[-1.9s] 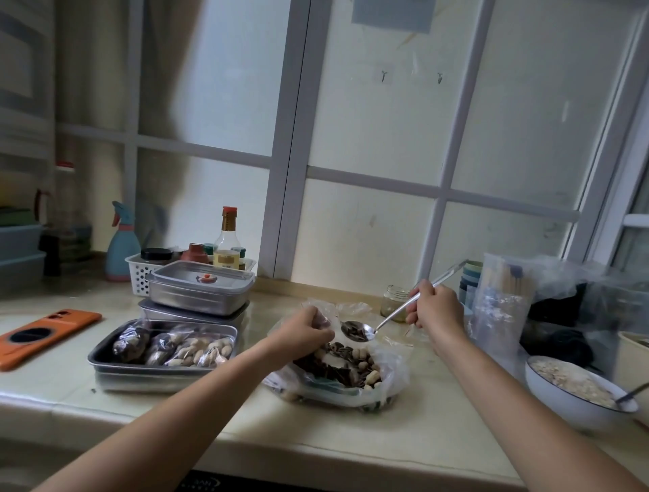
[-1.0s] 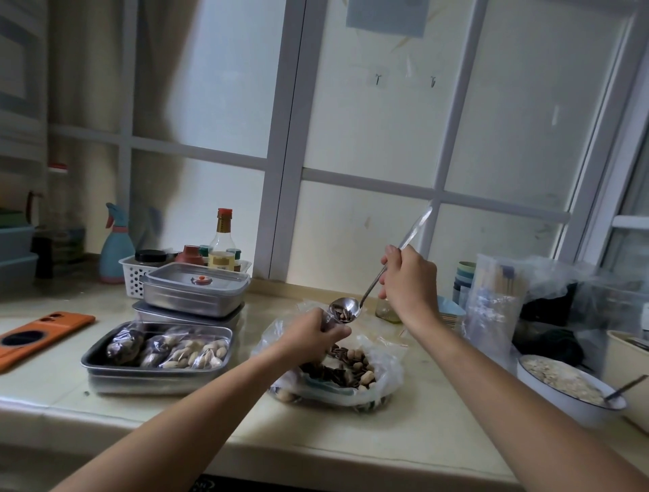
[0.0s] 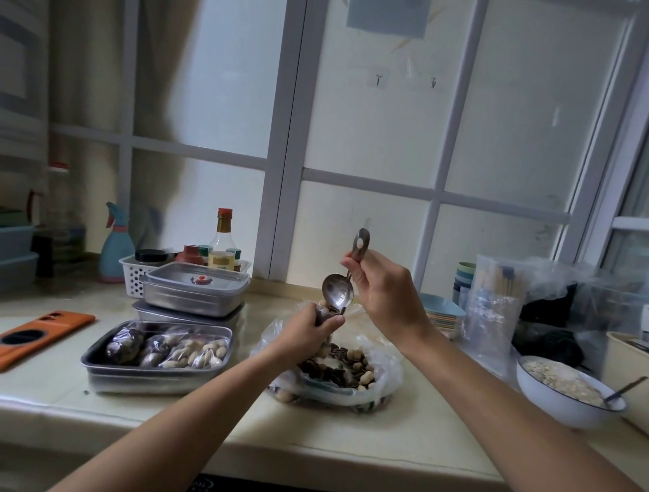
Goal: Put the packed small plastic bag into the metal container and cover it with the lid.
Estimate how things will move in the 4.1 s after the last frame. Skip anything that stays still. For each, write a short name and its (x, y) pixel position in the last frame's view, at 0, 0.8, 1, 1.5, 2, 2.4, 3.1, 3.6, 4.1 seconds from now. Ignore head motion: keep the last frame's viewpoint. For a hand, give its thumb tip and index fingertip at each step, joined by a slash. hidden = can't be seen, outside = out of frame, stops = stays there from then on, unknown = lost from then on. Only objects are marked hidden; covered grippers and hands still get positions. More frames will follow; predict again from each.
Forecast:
long metal spoon: (350, 272) (372, 349) (365, 355) (358, 354) stops
small plastic bag of nuts: (326, 320) (322, 335) (319, 340) (326, 320) (317, 311) (319, 319) (335, 321) (323, 318) (324, 314)
left hand: (343, 317)/(329, 320) (333, 335)/(318, 331) (328, 355)/(316, 345) (342, 329)/(328, 319) (336, 308)/(319, 304) (336, 321)/(320, 303) (339, 318)/(329, 310) (330, 303)/(331, 312) (332, 299)/(333, 308)
right hand: (349, 257)/(350, 256) (388, 328)/(380, 338) (375, 338)/(376, 351) (344, 313)/(342, 322) (331, 292)/(325, 300) (326, 311)/(325, 315) (344, 301)/(342, 309) (343, 299)/(342, 295) (343, 300)/(343, 304)

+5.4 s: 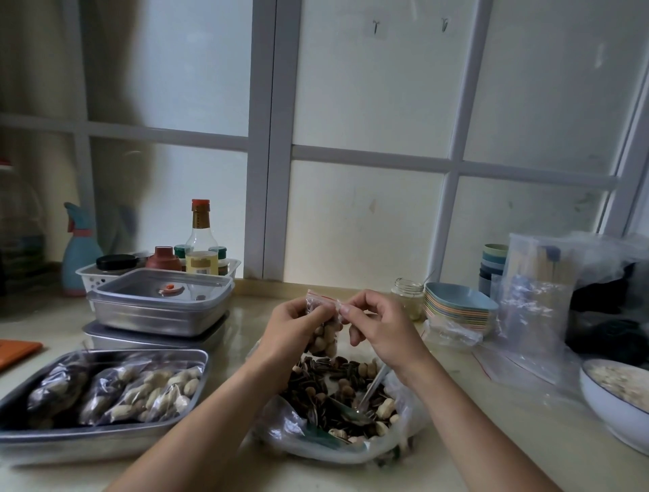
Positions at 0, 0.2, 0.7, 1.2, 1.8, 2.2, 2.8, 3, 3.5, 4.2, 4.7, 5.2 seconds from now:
small plastic bag of nuts: (323, 326) (323, 326) (323, 327) (322, 329) (322, 328) (325, 330) (324, 330) (324, 331) (328, 335) (331, 336) (335, 337) (337, 340)

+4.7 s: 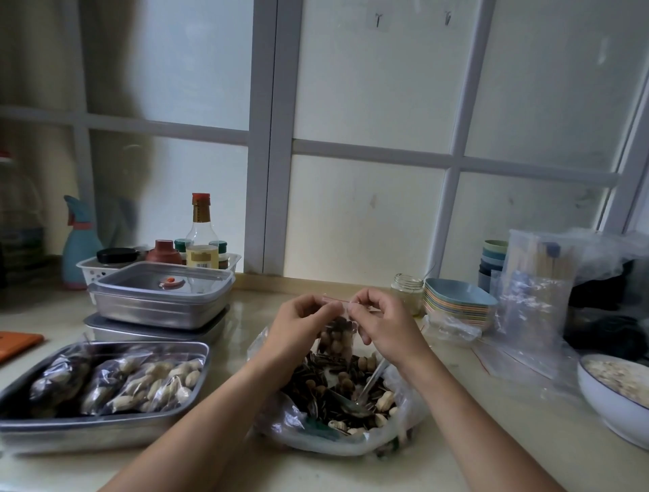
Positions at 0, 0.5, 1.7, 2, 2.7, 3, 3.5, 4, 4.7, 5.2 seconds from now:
small plastic bag of nuts: (335, 331) (337, 334) (337, 334) (337, 335) (334, 335) (332, 333) (336, 330) (337, 328) (341, 339) (344, 342)
left hand: (340, 305)/(341, 311) (335, 304)/(339, 311) (333, 307)/(335, 313) (338, 310)/(338, 316) (336, 311)/(337, 317) (335, 311)/(336, 316) (334, 306)/(333, 310) (333, 305)/(329, 308) (341, 315)/(338, 319) (345, 316)/(330, 326)
right hand: (346, 303)/(351, 314) (342, 304)/(345, 313) (346, 308)/(348, 319) (343, 309)/(345, 317) (343, 307)/(344, 313) (342, 306)/(351, 314) (352, 304)/(357, 313) (352, 303)/(358, 310) (343, 309)/(341, 311) (341, 309)/(367, 322)

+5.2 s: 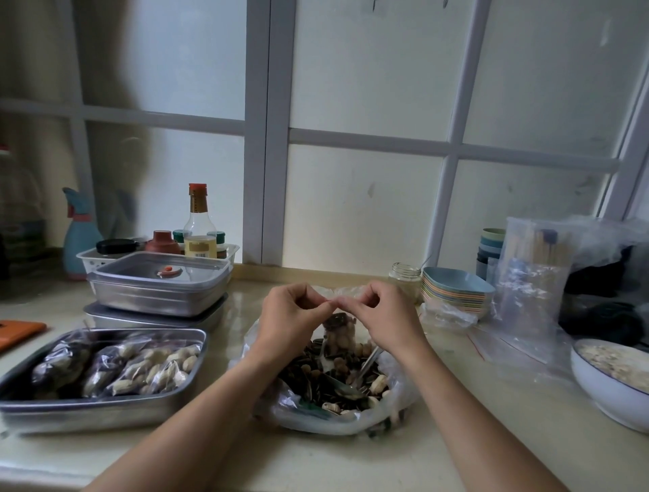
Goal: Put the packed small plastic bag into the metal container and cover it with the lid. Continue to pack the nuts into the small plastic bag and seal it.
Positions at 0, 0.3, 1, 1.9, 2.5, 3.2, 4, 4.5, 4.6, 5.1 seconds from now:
small plastic bag of nuts: (339, 328) (336, 325) (341, 312) (337, 306) (320, 314) (119, 370) (154, 367) (154, 367) (154, 367) hidden
clear lid with orange valve: (163, 270) (163, 270) (163, 270) (163, 270) (163, 270) (122, 267) (128, 268) (162, 260) (161, 288) (152, 347)
left hand: (339, 303)/(324, 312) (333, 301)/(324, 309) (340, 328)/(338, 300) (324, 306)/(323, 287) (293, 301)/(303, 301) (80, 306)/(91, 311) (91, 328)/(111, 329) (19, 272)/(54, 294) outside/(59, 304) (78, 315)/(90, 318)
right hand: (336, 296)/(361, 308) (335, 296)/(370, 310) (359, 292)/(341, 291) (325, 325)/(330, 287) (318, 326)/(323, 307) (145, 371)/(100, 366) (138, 294)/(138, 277) (221, 215)/(211, 228) (227, 256)/(213, 274) (220, 312)/(204, 317)

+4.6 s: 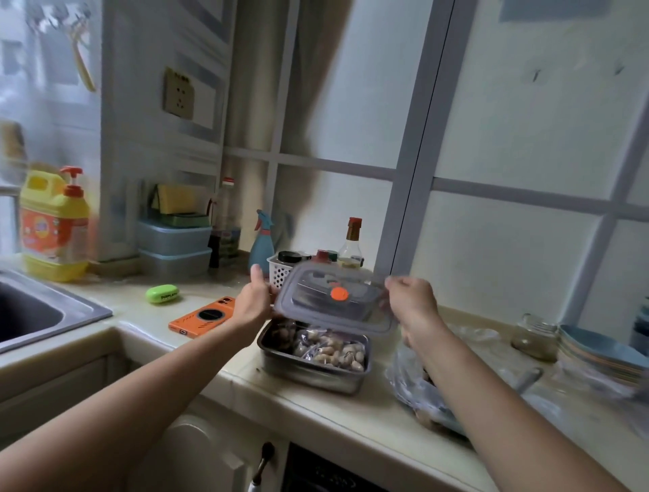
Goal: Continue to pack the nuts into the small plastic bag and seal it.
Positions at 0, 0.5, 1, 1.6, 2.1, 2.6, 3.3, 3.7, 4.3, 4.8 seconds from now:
clear lid with orange valve: (336, 296) (319, 338) (315, 339) (317, 339) (317, 341) (316, 346) (316, 349) (319, 346) (446, 296) (401, 301)
rectangular metal container: (313, 358) (313, 358) (313, 358) (313, 358) (313, 358) (313, 358) (313, 358) (317, 369) (444, 312) (398, 312)
left hand: (258, 261)/(282, 294) (288, 304)/(292, 308) (280, 306)/(284, 311) (297, 307)/(285, 320) (295, 308)/(289, 318) (310, 314)/(296, 321) (297, 315)/(286, 312) (309, 305)/(304, 316) (305, 281)/(294, 274) (312, 282)/(302, 276)
right hand: (393, 281)/(381, 293) (376, 324)/(362, 324) (363, 325)/(363, 327) (359, 319)/(363, 336) (356, 325)/(365, 339) (358, 333)/(361, 343) (340, 328)/(368, 334) (366, 325)/(374, 334) (471, 317)/(467, 315) (422, 323)/(419, 312)

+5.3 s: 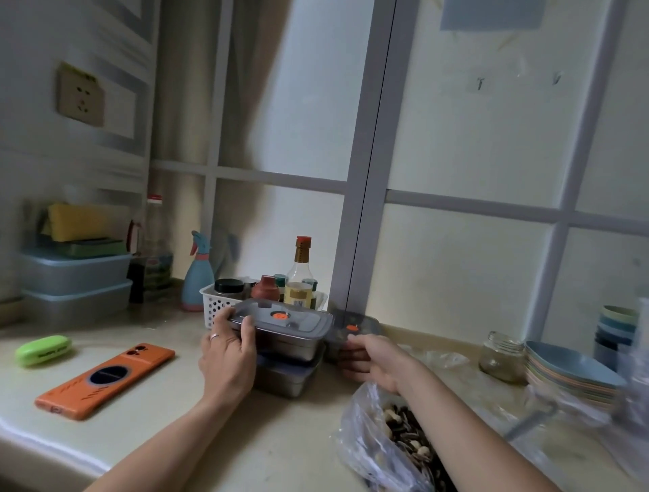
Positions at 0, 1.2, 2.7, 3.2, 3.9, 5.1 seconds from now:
long metal spoon: (517, 430) (517, 430) (517, 430) (517, 430) (517, 430) (501, 440)
left hand: (246, 318)/(236, 310) (380, 355)/(401, 348) (425, 394)/(435, 335) (424, 372)/(409, 332) (427, 377)/(415, 336) (436, 366)/(428, 351)
right hand: (347, 341)/(340, 347) (441, 383)/(410, 372) (430, 352)/(429, 348) (433, 347)/(423, 357) (443, 377)/(410, 355) (550, 415)/(545, 417)

